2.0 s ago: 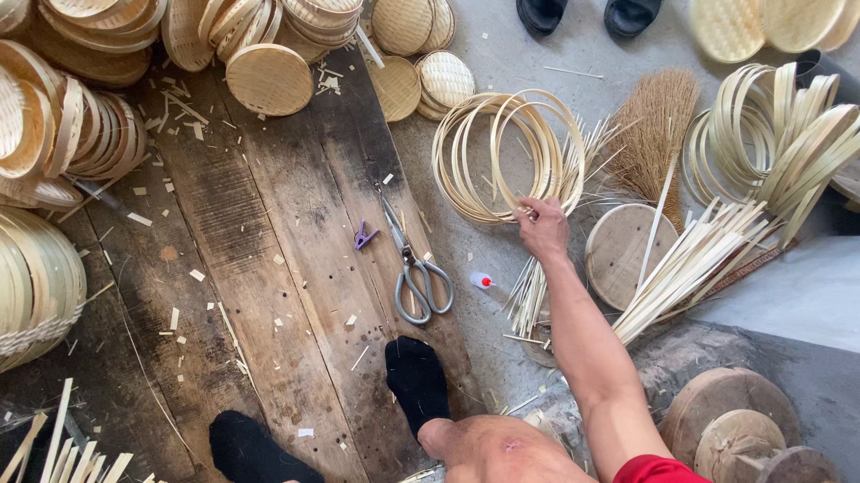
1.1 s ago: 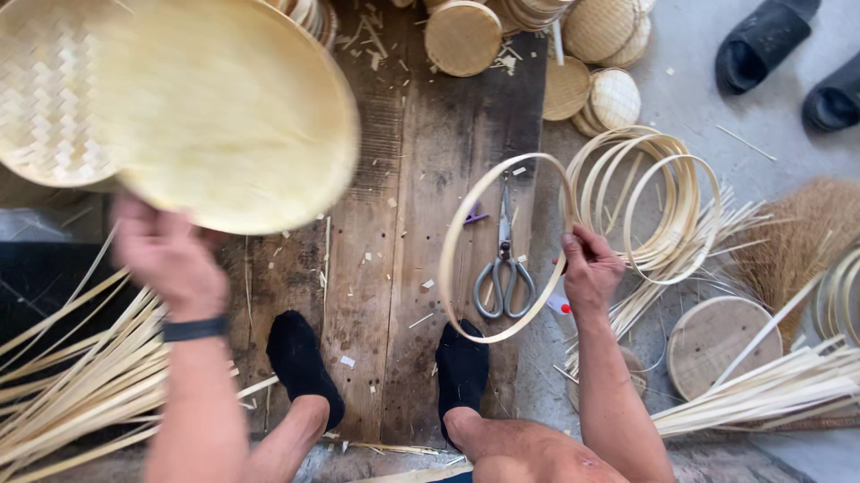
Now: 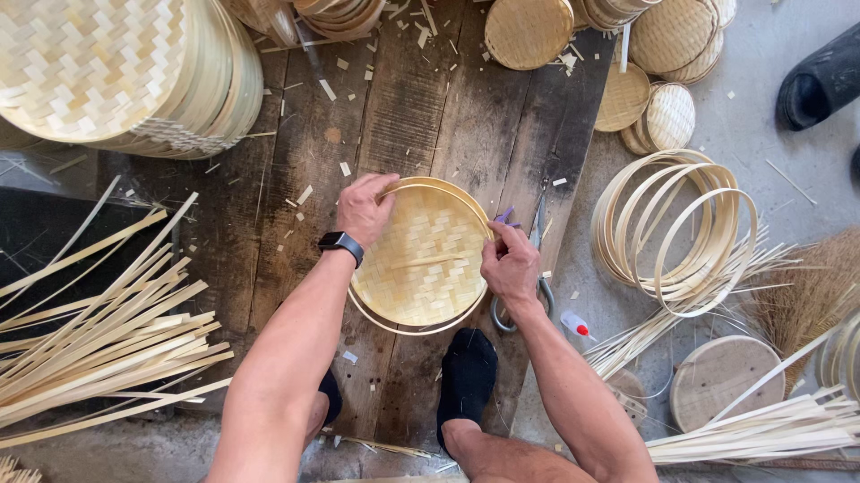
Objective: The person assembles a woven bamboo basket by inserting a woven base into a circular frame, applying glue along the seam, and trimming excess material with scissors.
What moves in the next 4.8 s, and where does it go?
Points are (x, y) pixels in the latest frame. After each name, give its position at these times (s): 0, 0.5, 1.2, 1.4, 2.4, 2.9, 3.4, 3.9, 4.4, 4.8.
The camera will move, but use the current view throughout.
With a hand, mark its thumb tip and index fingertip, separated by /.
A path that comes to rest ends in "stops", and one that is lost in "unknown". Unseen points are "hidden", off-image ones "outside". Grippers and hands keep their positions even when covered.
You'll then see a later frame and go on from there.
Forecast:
bamboo hoop: (418, 258) (419, 256) (421, 257) (420, 255) (421, 250) (417, 253) (415, 252) (411, 241) (409, 234) (414, 242)
round woven bamboo base: (418, 251) (419, 253) (421, 254) (419, 254) (424, 252) (418, 255) (415, 248) (410, 240) (409, 235) (415, 242)
purple clip: (505, 219) (505, 219) (505, 219) (502, 222) (441, 179) (435, 186) (426, 174) (411, 164) (409, 165) (415, 172)
left hand: (393, 196)/(398, 175) (392, 194)/(395, 176) (398, 190)/(400, 176) (395, 185)/(398, 176) (409, 180)/(413, 175) (412, 183)/(415, 179) (406, 188)/(402, 162) (379, 312)/(365, 298) (381, 302)/(361, 295) (382, 317)/(368, 298)
right hand: (488, 242)/(492, 224) (488, 236)/(486, 219) (485, 233)/(484, 215) (518, 231)/(511, 208) (444, 185)/(438, 168) (446, 193)/(439, 178) (429, 302)/(433, 276) (437, 317)/(444, 308) (435, 308)/(438, 301) (437, 315)/(443, 296)

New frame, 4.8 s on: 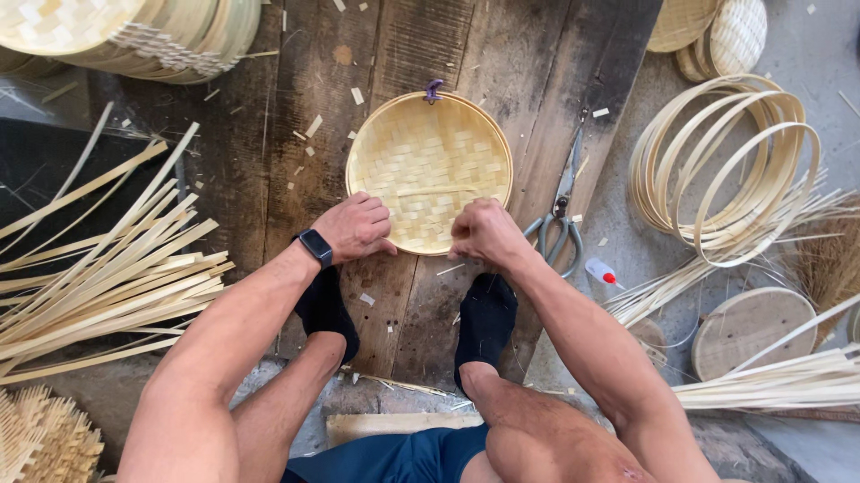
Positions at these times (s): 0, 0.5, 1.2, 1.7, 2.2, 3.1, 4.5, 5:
bamboo hoop: (429, 174) (429, 157) (427, 151) (428, 158) (422, 153) (418, 158) (418, 154) (408, 144)
round woven bamboo base: (429, 174) (429, 157) (427, 151) (428, 158) (419, 156) (418, 158) (418, 154) (408, 144)
purple clip: (433, 91) (370, 95) (366, 91) (357, 109) (349, 119) (346, 128) (340, 123) (323, 164)
left hand: (393, 253)/(378, 233) (405, 239)/(393, 231) (408, 229)/(398, 226) (407, 240)/(391, 229) (416, 237)/(396, 225) (417, 236)/(397, 230) (412, 240)/(396, 227) (398, 230)/(392, 225)
right hand: (451, 254)/(457, 234) (480, 229)/(477, 226) (447, 232)/(457, 220) (466, 236)/(472, 234) (370, 108)/(369, 68) (460, 94)/(475, 96) (440, 238)/(449, 219) (421, 231)/(431, 223)

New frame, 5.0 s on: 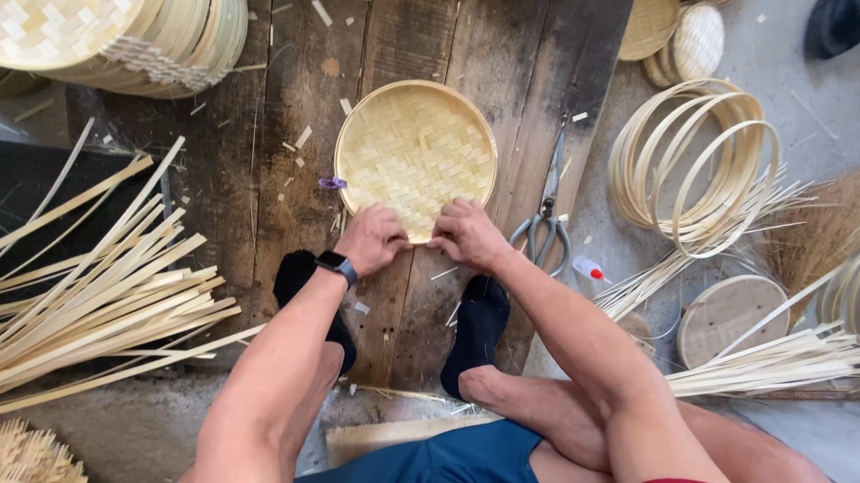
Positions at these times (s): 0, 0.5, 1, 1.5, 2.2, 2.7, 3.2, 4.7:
bamboo hoop: (415, 161) (416, 164) (435, 153) (439, 147) (434, 150) (451, 158) (457, 153) (414, 144)
round woven bamboo base: (415, 161) (416, 164) (435, 153) (439, 147) (434, 150) (451, 158) (457, 153) (414, 144)
purple clip: (332, 184) (335, 185) (347, 146) (355, 141) (348, 143) (366, 164) (385, 119) (394, 57)
left hand: (409, 245)/(402, 241) (406, 225)/(395, 213) (386, 221)/(382, 236) (386, 207)/(380, 219) (411, 224)/(393, 222) (443, 240)/(448, 227) (463, 233)/(456, 227) (442, 226)/(435, 225)
right hand: (432, 244)/(441, 236) (424, 251)/(447, 233) (415, 200)/(439, 214) (427, 217)/(446, 213) (442, 186)/(454, 206) (505, 251)/(514, 207) (505, 223)/(515, 208) (474, 209)/(474, 196)

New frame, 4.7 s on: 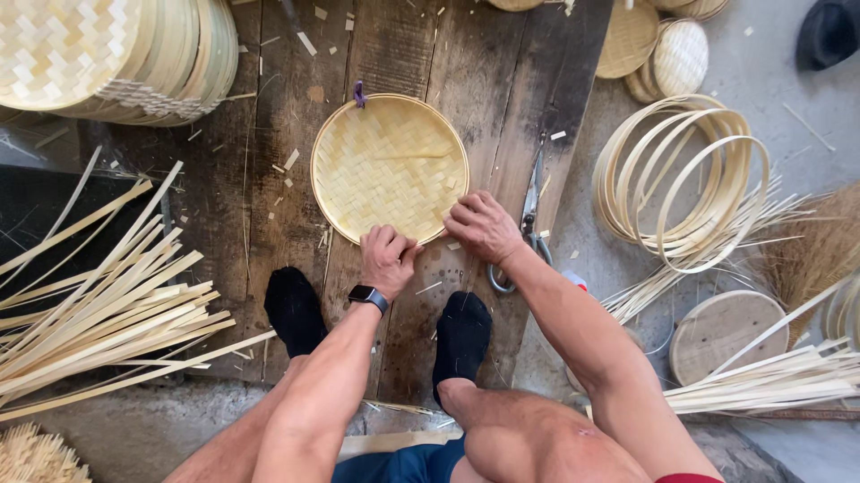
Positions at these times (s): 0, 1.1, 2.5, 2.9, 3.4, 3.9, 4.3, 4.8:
bamboo hoop: (390, 170) (396, 192) (379, 188) (392, 214) (398, 251) (380, 239) (392, 216) (397, 223)
round woven bamboo base: (390, 170) (396, 192) (379, 188) (392, 214) (398, 254) (380, 239) (392, 216) (397, 223)
purple clip: (359, 94) (456, 140) (486, 186) stops
left hand: (420, 249)/(413, 247) (413, 263)/(394, 206) (422, 262)/(396, 226) (351, 208)/(313, 178) (430, 276)/(432, 250) (303, 196)/(298, 178) (320, 229)/(310, 213) (328, 230)/(327, 221)
right hand: (448, 233)/(448, 220) (451, 237)/(481, 218) (448, 218)/(472, 222) (456, 219)/(470, 201) (443, 264)/(440, 237) (476, 214)/(505, 170) (467, 243)/(476, 229) (466, 244)/(470, 236)

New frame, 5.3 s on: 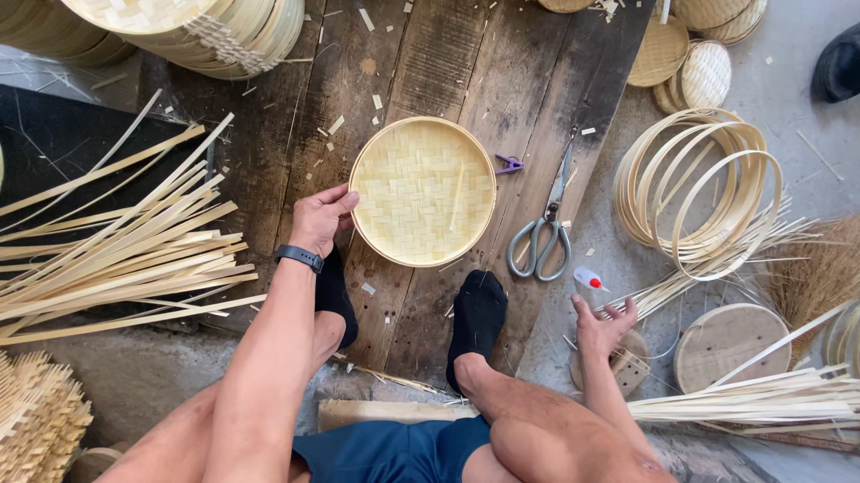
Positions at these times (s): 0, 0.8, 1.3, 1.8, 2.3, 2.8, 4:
bamboo hoop: (422, 192) (410, 162) (437, 196) (447, 211) (457, 220) (450, 214) (450, 203)
round woven bamboo base: (422, 192) (410, 162) (434, 202) (444, 215) (457, 223) (450, 215) (450, 203)
small glue bottle with red cap: (587, 278) (561, 233) (494, 196) (500, 196) (534, 190) (589, 198) (606, 202)
left hand: (353, 194)/(353, 185) (357, 197)/(352, 173) (401, 204)/(399, 168) (407, 207)/(407, 174) (404, 208)/(406, 178) (365, 201)/(372, 172) (360, 193)/(371, 165)
right hand: (575, 298)/(623, 298) (549, 244)/(573, 220) (492, 208)/(488, 174) (496, 207)/(494, 175) (528, 197)/(522, 178) (588, 200)/(579, 185) (606, 206)/(590, 188)

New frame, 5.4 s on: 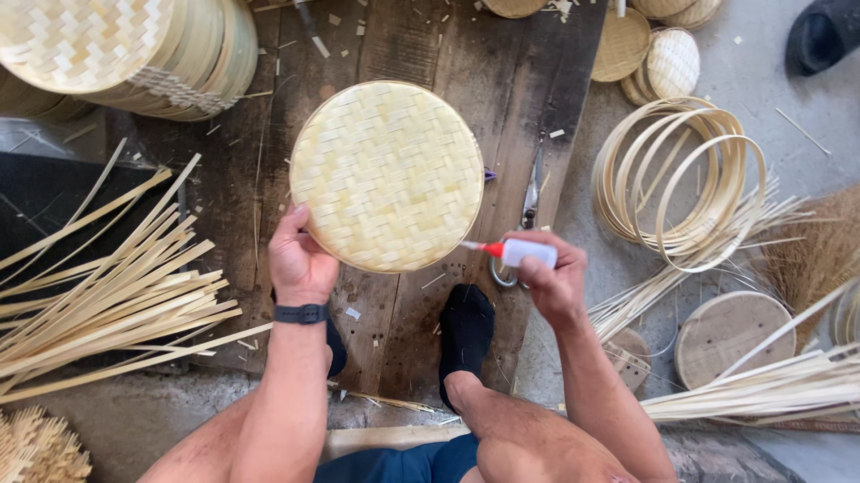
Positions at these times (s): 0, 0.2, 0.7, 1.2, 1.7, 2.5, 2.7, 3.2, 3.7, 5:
bamboo hoop: (387, 177) (380, 174) (379, 185) (373, 163) (427, 179) outside outside outside outside hidden
round woven bamboo base: (387, 176) (380, 174) (379, 185) (373, 163) (427, 179) outside outside outside outside hidden
small glue bottle with red cap: (525, 254) (472, 274) (461, 276) (542, 255) (600, 284) stops
bamboo hoop: (712, 203) (712, 203) (712, 203) (712, 203) (712, 203) (712, 203) (712, 203) (712, 203) (721, 197) (363, 235)
left hand: (301, 207)/(309, 179) (309, 205)/(316, 179) (316, 207)/(323, 182) (322, 204)/(322, 175) (420, 257)/(435, 254) (359, 283)/(381, 251) (247, 234)/(253, 199) (242, 195)/(234, 172) (238, 152)/(231, 135) (340, 185)/(333, 154)
right hand: (525, 262)/(511, 243) (469, 282)/(460, 259) (458, 284)/(451, 262) (535, 271)/(546, 239) (586, 278)/(618, 279) (851, 244)/(828, 231) (836, 284)/(815, 267) (730, 340)/(721, 332) (666, 226)/(680, 224) (422, 179)/(416, 167)

